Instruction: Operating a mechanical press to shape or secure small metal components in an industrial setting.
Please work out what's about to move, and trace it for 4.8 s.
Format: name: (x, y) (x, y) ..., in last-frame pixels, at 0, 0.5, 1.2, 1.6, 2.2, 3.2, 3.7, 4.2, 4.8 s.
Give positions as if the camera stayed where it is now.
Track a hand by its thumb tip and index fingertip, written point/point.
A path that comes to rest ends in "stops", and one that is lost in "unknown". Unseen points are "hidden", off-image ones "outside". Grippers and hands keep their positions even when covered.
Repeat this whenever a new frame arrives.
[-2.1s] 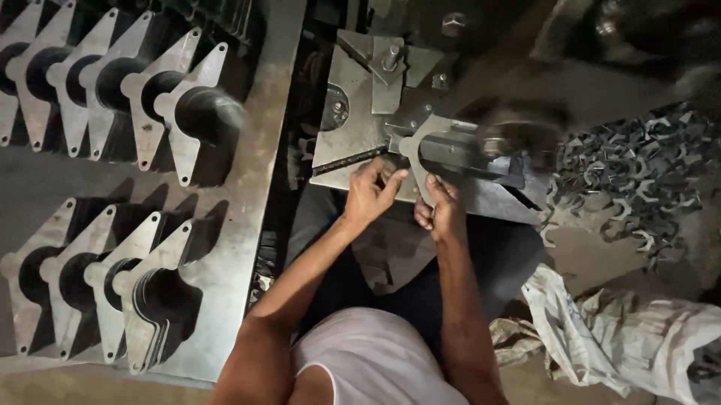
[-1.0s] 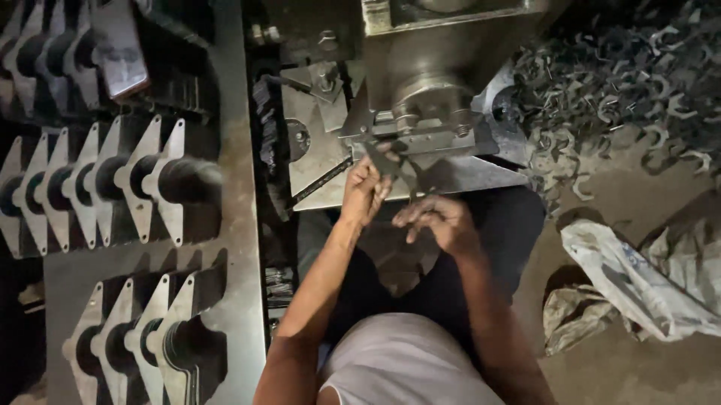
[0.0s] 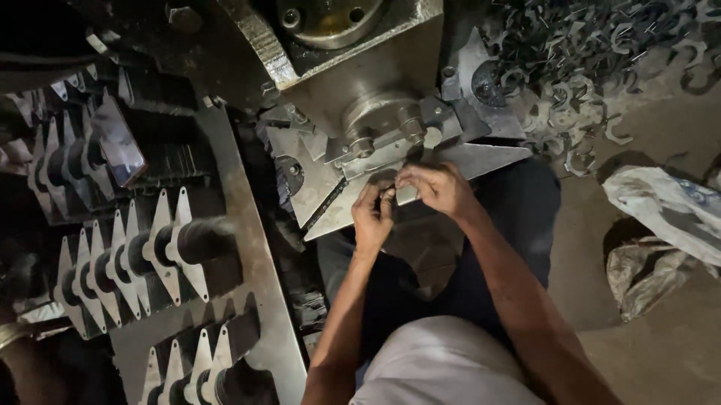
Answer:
flat metal bracket plate: (418, 153) (407, 141) (380, 142) (379, 143) (382, 151) hidden hidden hidden hidden
stack of metal bracket plates: (219, 375) (219, 375) (219, 375) (219, 375) (219, 375) (219, 375) (219, 375) (225, 386) (228, 385)
left hand: (390, 191)/(389, 183) (403, 180)/(416, 156) (368, 181)/(357, 174) (362, 178)/(355, 178) (352, 185)/(338, 181) (342, 376)/(333, 370) outside outside outside
right hand: (413, 177)/(399, 175) (431, 154)/(437, 138) (422, 157)/(415, 142) (426, 151)/(422, 139) (426, 154)/(428, 144) (332, 301)/(332, 304) outside/(251, 391) (262, 392)/(253, 374) (262, 389)/(261, 371)

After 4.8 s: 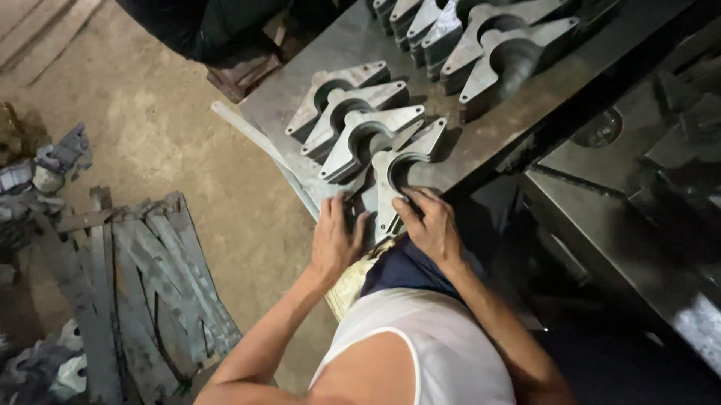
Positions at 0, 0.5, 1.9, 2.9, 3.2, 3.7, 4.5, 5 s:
stack of metal bracket plates: (391, 168) (396, 168) (409, 176) (400, 179) (411, 192) (447, 209) (473, 216) (561, 196)
left hand: (363, 215)/(349, 198) (352, 220)/(351, 201) (397, 168)/(384, 158) (406, 162)/(392, 150) (418, 177)/(403, 166) (455, 200)/(448, 179) (481, 201)/(468, 190) (581, 184)/(582, 166)
right hand: (396, 202)/(401, 191) (400, 204)/(406, 191) (406, 222)/(416, 202) (391, 221)/(404, 202) (414, 234)/(418, 212) (446, 255)/(446, 237) (472, 256)/(460, 246) (539, 229)/(530, 223)

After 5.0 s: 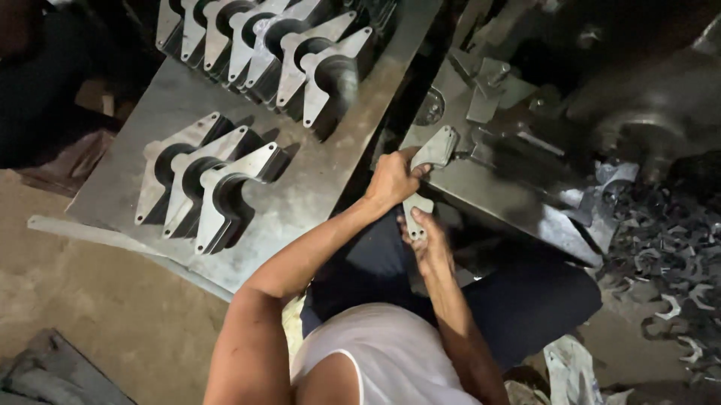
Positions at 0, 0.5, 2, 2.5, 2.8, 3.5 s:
stack of metal bracket plates: (420, 180) (435, 139) (429, 119) (432, 118) (436, 117) (437, 114)
left hand: (429, 166)/(424, 151) (435, 135)/(431, 117) (423, 102)/(431, 99) (429, 114)/(435, 99) (430, 110)/(440, 102) (421, 105)/(439, 104)
right hand: (418, 212)/(411, 209) (448, 193)/(426, 185) (459, 149)/(462, 118) (449, 146)/(468, 115) stops

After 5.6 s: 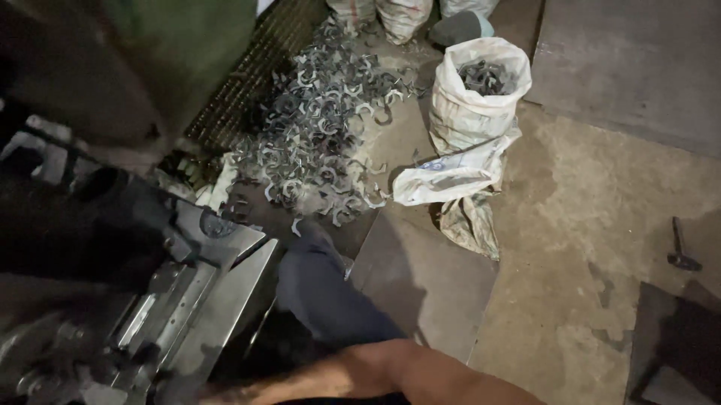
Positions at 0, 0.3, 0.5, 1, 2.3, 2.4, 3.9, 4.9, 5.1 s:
flat metal bracket plate: hidden outside outside (198, 366) (166, 372) (169, 371) (170, 388) (198, 330) (187, 324)

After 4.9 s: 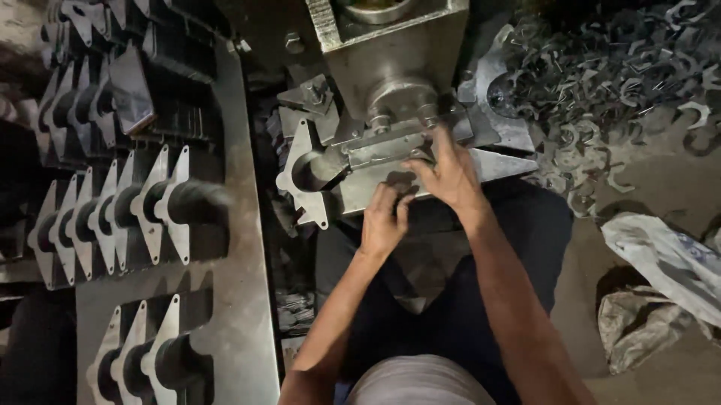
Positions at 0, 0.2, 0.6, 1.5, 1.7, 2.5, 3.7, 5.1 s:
flat metal bracket plate: (419, 154) (425, 143) (413, 122) (387, 129) (387, 132) hidden hidden hidden
flat metal bracket plate: hidden hidden hidden hidden hidden (329, 199) (379, 177) (425, 142)
left hand: (403, 197)/(403, 187) (410, 195)/(416, 172) (405, 156)/(397, 137) (369, 164)/(362, 157) (366, 164)/(361, 157) (315, 174)/(301, 176) (378, 191)/(368, 184) (397, 182)/(393, 182)
right hand: (412, 160)/(423, 125) (428, 155)/(457, 113) (431, 153)/(437, 132) (432, 144)/(425, 132) (429, 143)/(428, 135) (536, 106)/(504, 126) (410, 141)/(384, 174) (419, 172)/(403, 164)

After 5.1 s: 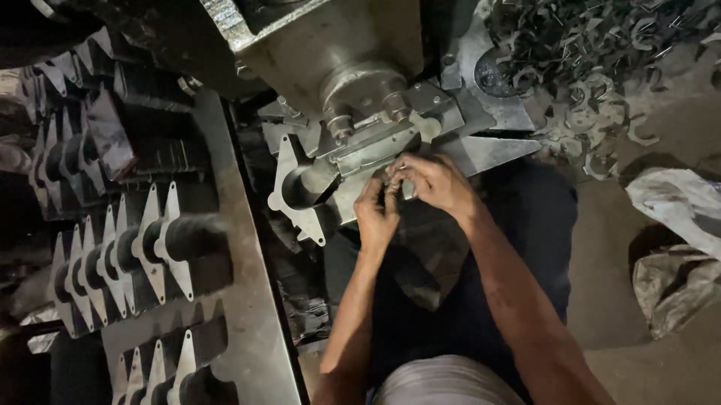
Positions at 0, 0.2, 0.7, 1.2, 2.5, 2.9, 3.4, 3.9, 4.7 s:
flat metal bracket plate: (415, 141) (415, 138) (406, 128) (376, 131) (373, 133) hidden hidden hidden hidden
flat metal bracket plate: hidden hidden hidden hidden hidden hidden (283, 194) (365, 173) hidden
left hand: (392, 184)/(388, 184) (394, 182)/(388, 185) (409, 154)/(412, 132) (365, 172)/(349, 166) (284, 198)/(271, 201) (270, 204)/(268, 208) (287, 187)/(280, 192) (356, 171)/(363, 185) (387, 183)/(377, 170)
right hand: (412, 171)/(395, 165) (411, 165)/(392, 146) (428, 147)/(430, 127) (418, 147)/(414, 130) (416, 146)/(416, 144) (468, 119)/(449, 135) (378, 201)/(379, 200) (395, 183)/(396, 200) (424, 114)/(427, 134)

